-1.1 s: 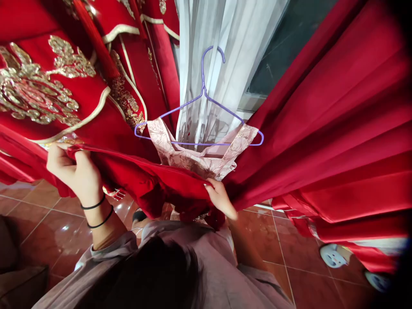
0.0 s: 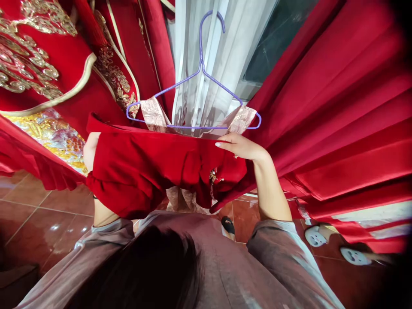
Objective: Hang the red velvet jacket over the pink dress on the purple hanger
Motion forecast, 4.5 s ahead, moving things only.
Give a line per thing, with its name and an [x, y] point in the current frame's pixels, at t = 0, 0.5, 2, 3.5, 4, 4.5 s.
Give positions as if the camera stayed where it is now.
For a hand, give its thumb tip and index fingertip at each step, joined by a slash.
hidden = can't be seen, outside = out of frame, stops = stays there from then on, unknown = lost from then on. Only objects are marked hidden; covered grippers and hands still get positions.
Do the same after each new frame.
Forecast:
red velvet jacket: [169, 167] [141, 164] [139, 132] [165, 127] [171, 129] [166, 126]
right hand: [213, 145]/[222, 152] [208, 161]/[208, 161] [139, 93]/[146, 102] [187, 108]/[183, 110] [204, 119]/[202, 120] [194, 137]/[189, 136]

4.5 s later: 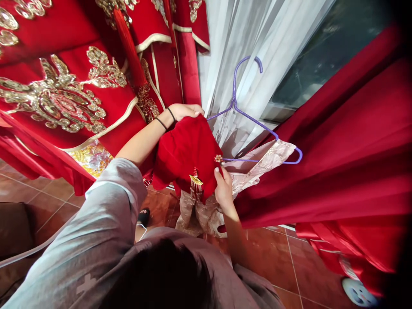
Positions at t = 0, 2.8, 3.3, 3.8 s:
red velvet jacket: [188, 153] [170, 161] [182, 160] [188, 156]

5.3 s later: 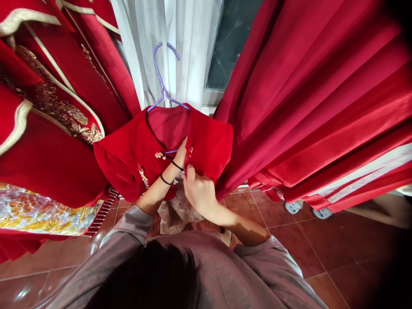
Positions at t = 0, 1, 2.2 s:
red velvet jacket: [167, 150] [167, 147] [169, 175]
purple hanger: [164, 94] [164, 94] [162, 139]
left hand: [203, 137]/[205, 144] [182, 147]/[187, 150] [125, 173]/[119, 184]
right hand: [192, 174]/[192, 166] [214, 154]/[216, 163] [205, 147]/[211, 156]

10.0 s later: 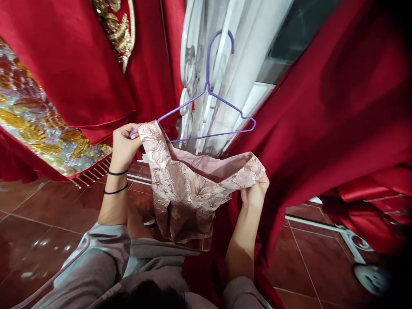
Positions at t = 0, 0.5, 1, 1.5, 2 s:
pink brocade dress: [187, 189] [193, 182] [186, 187] [189, 182] [189, 179]
purple hanger: [208, 90] [205, 90] [200, 87] [209, 92] [204, 99]
left hand: [151, 135]/[146, 131] [142, 122]/[134, 125] [121, 112]/[132, 118] [143, 111]/[137, 109] [150, 174]/[149, 170]
right hand: [242, 168]/[250, 159] [257, 127]/[254, 120] [255, 134]/[247, 132] [255, 146]/[259, 131] unknown

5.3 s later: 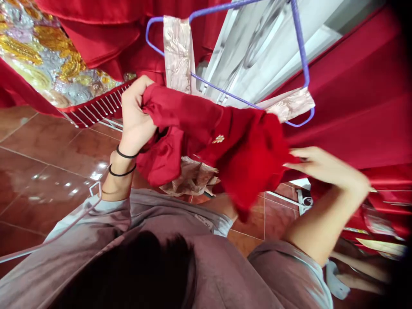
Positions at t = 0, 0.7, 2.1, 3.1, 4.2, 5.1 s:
red velvet jacket: [212, 142] [227, 141] [102, 93] [124, 118] [160, 57] [195, 90]
left hand: [175, 103]/[161, 107] [193, 149]/[202, 110] [106, 91]/[97, 86] [112, 63]/[116, 72] [200, 105]/[199, 94] [188, 49]/[180, 26]
right hand: [272, 160]/[261, 159] [258, 100]/[275, 106] [101, 8]/[87, 21] [130, 71]/[146, 61] outside [241, 19]/[219, 22]

